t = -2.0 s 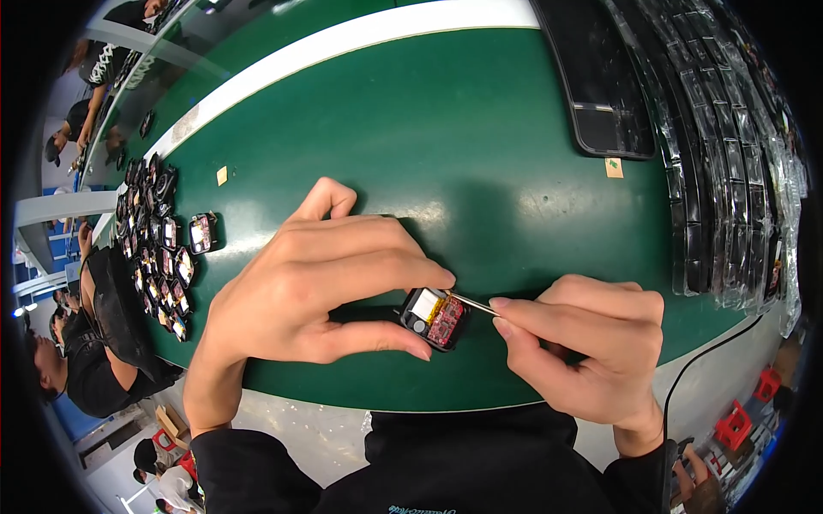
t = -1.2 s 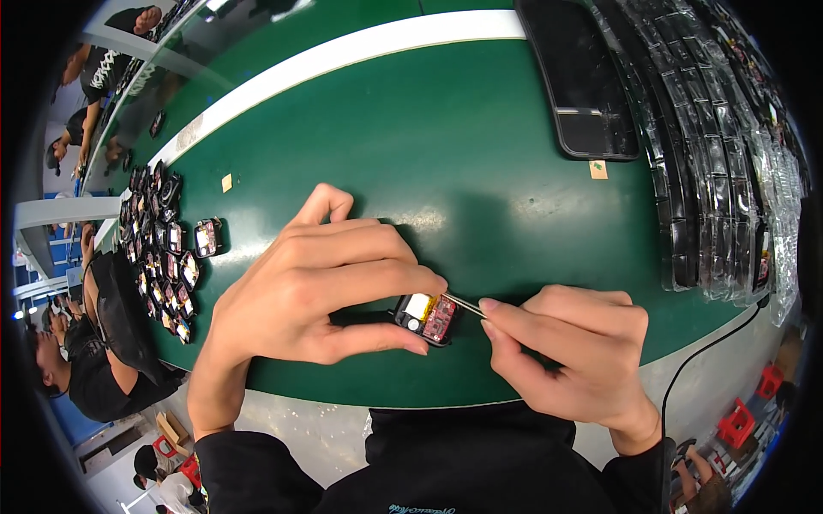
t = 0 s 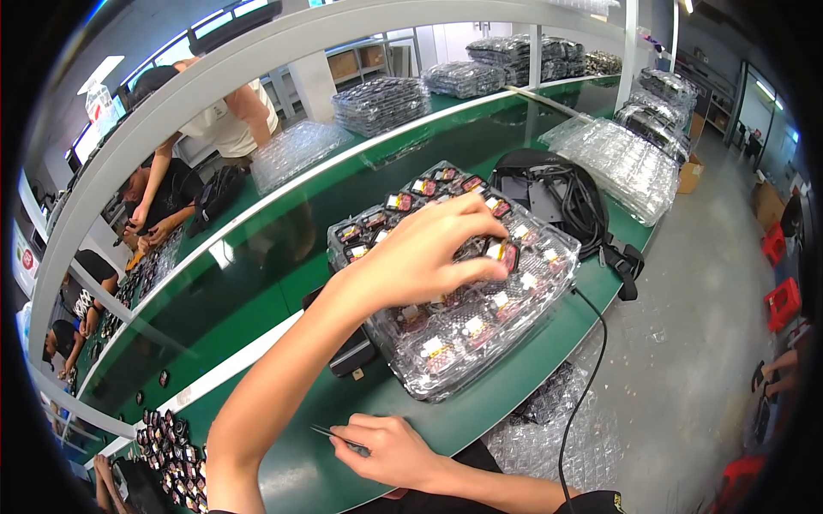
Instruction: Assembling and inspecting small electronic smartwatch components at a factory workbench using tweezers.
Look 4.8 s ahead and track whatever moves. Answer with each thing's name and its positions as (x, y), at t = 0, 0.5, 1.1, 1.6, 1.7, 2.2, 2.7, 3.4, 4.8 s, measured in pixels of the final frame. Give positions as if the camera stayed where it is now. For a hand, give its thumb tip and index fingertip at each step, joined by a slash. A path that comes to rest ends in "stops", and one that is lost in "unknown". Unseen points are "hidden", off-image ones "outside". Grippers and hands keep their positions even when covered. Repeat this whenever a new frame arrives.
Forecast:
metal tweezers: (341, 439) (337, 446) (346, 447) (360, 428) (361, 427) (354, 439) (347, 446) (338, 447) (354, 438)
open smartwatch module: (503, 257) (522, 226) stops
open smartwatch module: (163, 379) (163, 379) (214, 406) (289, 433) (284, 434) (300, 444) (315, 453) stops
left hand: (501, 280)/(499, 237) (418, 250)/(430, 222) (175, 377)/(171, 365) (317, 449)/(312, 410) (317, 456)/(303, 408) (316, 467)/(308, 430) (324, 480)/(317, 438) (321, 485)/(312, 442) (324, 474)/(316, 440)
right hand: (337, 442)/(333, 430) (338, 448)/(336, 440) (344, 446)/(339, 436) (354, 429)/(349, 418) (355, 429)/(351, 417) (356, 439)/(349, 428) (352, 449)/(340, 442) (352, 450)/(335, 440) (349, 442)/(340, 431)

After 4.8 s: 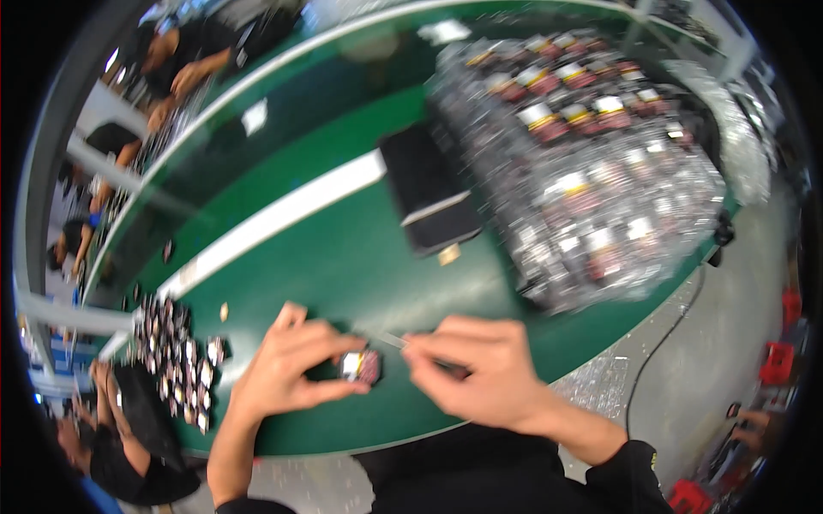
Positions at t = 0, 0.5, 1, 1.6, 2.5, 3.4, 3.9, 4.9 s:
metal tweezers: (419, 352) (404, 336) (399, 349) (413, 352) (430, 340) (396, 366) stops
open smartwatch module: (360, 368) (593, 191) (584, 101) (658, 141) stops
open smartwatch module: (168, 251) (168, 251) (168, 251) (167, 252) (316, 331) (366, 377) (364, 374) (359, 378)
left hand: (358, 391)/(354, 345) (597, 239)/(610, 151) (580, 129)/(606, 111) (185, 254)/(182, 237) (335, 360)/(326, 308) (367, 415)/(366, 352) (367, 411)/(358, 354) (359, 417)/(355, 362)
right hand: (410, 356)/(401, 342) (403, 340)/(398, 326) (398, 351)/(396, 343) (406, 355)/(400, 340) (423, 339)/(420, 323) (417, 374)/(405, 362) stops

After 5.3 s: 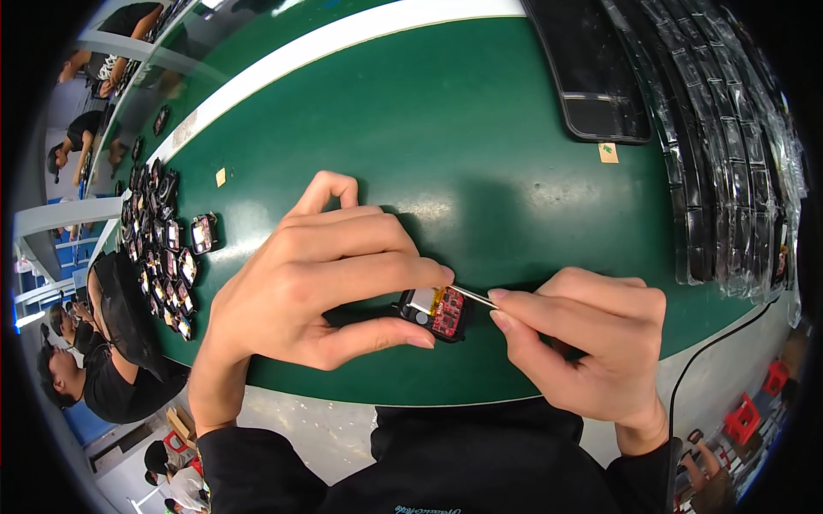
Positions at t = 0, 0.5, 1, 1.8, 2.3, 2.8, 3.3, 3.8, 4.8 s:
metal tweezers: (485, 301) (537, 281) (534, 250) (521, 281) (552, 267) (556, 265) (535, 281) (498, 285) (489, 292)
open smartwatch module: (435, 310) (438, 288) hidden hidden hidden hidden hidden hidden hidden
open smartwatch module: (161, 121) (161, 121) (161, 121) (218, 111) (298, 108) (413, 221) (442, 264) (450, 293) (435, 301)
left hand: (421, 358)/(433, 280) (418, 319)/(434, 259) unknown
right hand: (509, 314)/(507, 294) (527, 285)/(530, 262) (528, 262)/(521, 240) (510, 282)/(511, 261) (538, 266)/(545, 244) (541, 264)/(550, 239) (536, 286)/(538, 258) (520, 302)/(517, 281) (516, 305)/(514, 283)

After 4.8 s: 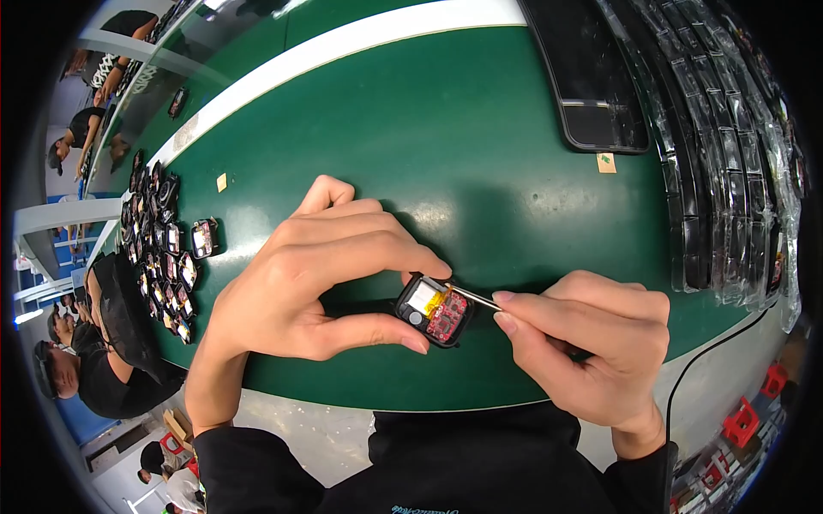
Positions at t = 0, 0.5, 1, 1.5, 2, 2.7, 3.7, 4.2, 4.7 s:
metal tweezers: (486, 302) (481, 306) (479, 310) (540, 294) (539, 281) (528, 298) (547, 281) (530, 308) (496, 295)
open smartwatch module: (433, 310) (433, 319) (434, 316) (435, 299) (775, 216) hidden hidden hidden hidden
open smartwatch module: (177, 102) (177, 102) (177, 102) (177, 102) (177, 102) hidden (420, 232) (450, 295) (449, 302)
left hand: (413, 365)/(424, 275) (422, 366)/(432, 291) (420, 361)/(431, 289) (417, 338)/(435, 272) (731, 265)/(779, 173) outside (408, 295)/(419, 190) (424, 339)/(450, 254) (426, 352)/(443, 263)
right hand: (512, 315)/(511, 294) (509, 321)/(504, 302) (504, 327)/(504, 311) (530, 300)/(532, 282) (528, 284)/(527, 262) (517, 300)/(520, 276) (536, 284)/(542, 257) (532, 311)/(532, 287) (519, 313)/(518, 294)

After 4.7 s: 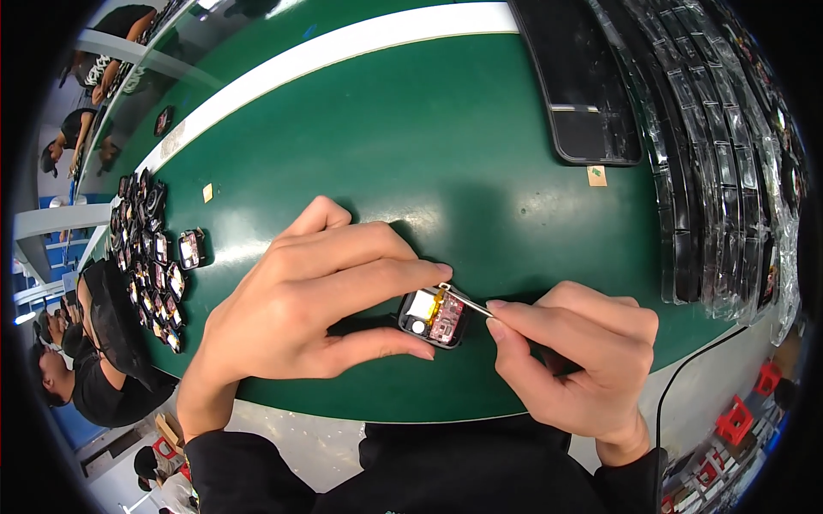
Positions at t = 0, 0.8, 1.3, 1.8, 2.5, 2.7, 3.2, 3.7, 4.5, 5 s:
metal tweezers: (481, 308) (475, 316) (476, 322) (473, 325) (524, 309) (512, 309) (499, 307) (511, 309) (529, 312) (528, 310)
open smartwatch module: (433, 316) (423, 325) (422, 329) (421, 335) (417, 317) (457, 325) (792, 179) stops
open smartwatch module: (163, 121) (163, 121) (163, 121) (163, 121) (163, 121) (163, 121) (163, 121) (219, 76) (392, 237) (412, 259)
left hand: (412, 364)/(428, 276) (404, 378)/(419, 291) (406, 381)/(424, 294) (408, 379)/(422, 306) (395, 341)/(406, 280) (421, 335)/(448, 239) (732, 164)/(764, 114) (242, 83)/(226, 68) (365, 273)/(408, 178) (390, 305)/(395, 219)
right hand: (504, 325)/(503, 308) (502, 329)/(497, 308) (503, 332)/(496, 315) (499, 335)/(488, 321) (509, 308)/(515, 286) (498, 309)/(502, 284) (491, 310)/(493, 290) (497, 310)/(502, 295) (512, 306)/(520, 283) (515, 309)/(520, 282)

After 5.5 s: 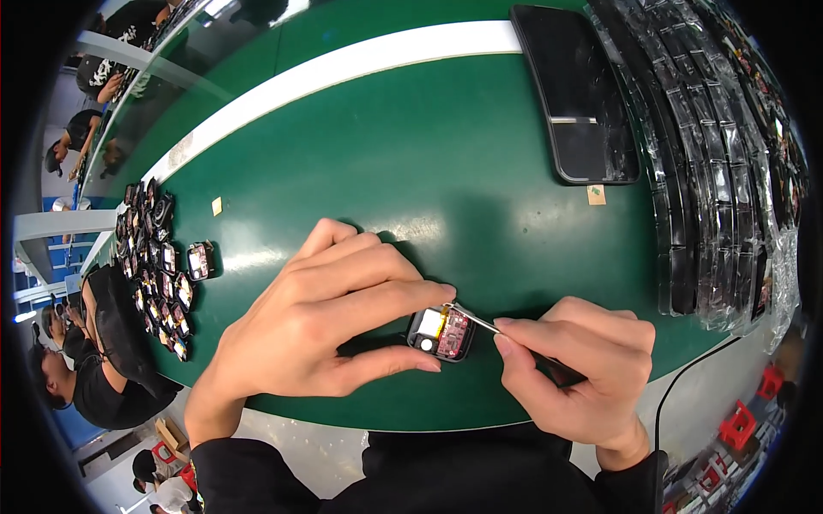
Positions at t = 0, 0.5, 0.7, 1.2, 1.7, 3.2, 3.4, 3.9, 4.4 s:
metal tweezers: (500, 334) (485, 325) (487, 327) (477, 322) (478, 333) (473, 333) (533, 319) (513, 327) (482, 289)
open smartwatch module: (442, 332) (439, 332) (435, 330) (435, 328) (425, 337) (418, 335) (437, 329) (707, 416) hidden
left hand: (425, 375)/(440, 298) (418, 381)/(433, 293) (419, 379)/(428, 291) (418, 372)/(425, 295) (405, 382)/(422, 304) (403, 373)/(424, 304) (414, 360)/(438, 297) (639, 443)/(718, 308) unknown
right hand: (511, 338)/(510, 325) (509, 338)/(508, 322) (510, 339)/(510, 323) (501, 335)/(501, 318) (503, 344)/(500, 327) (503, 341)/(501, 327) (527, 324)/(532, 308) (500, 316)/(495, 300) (486, 300)/(480, 288)

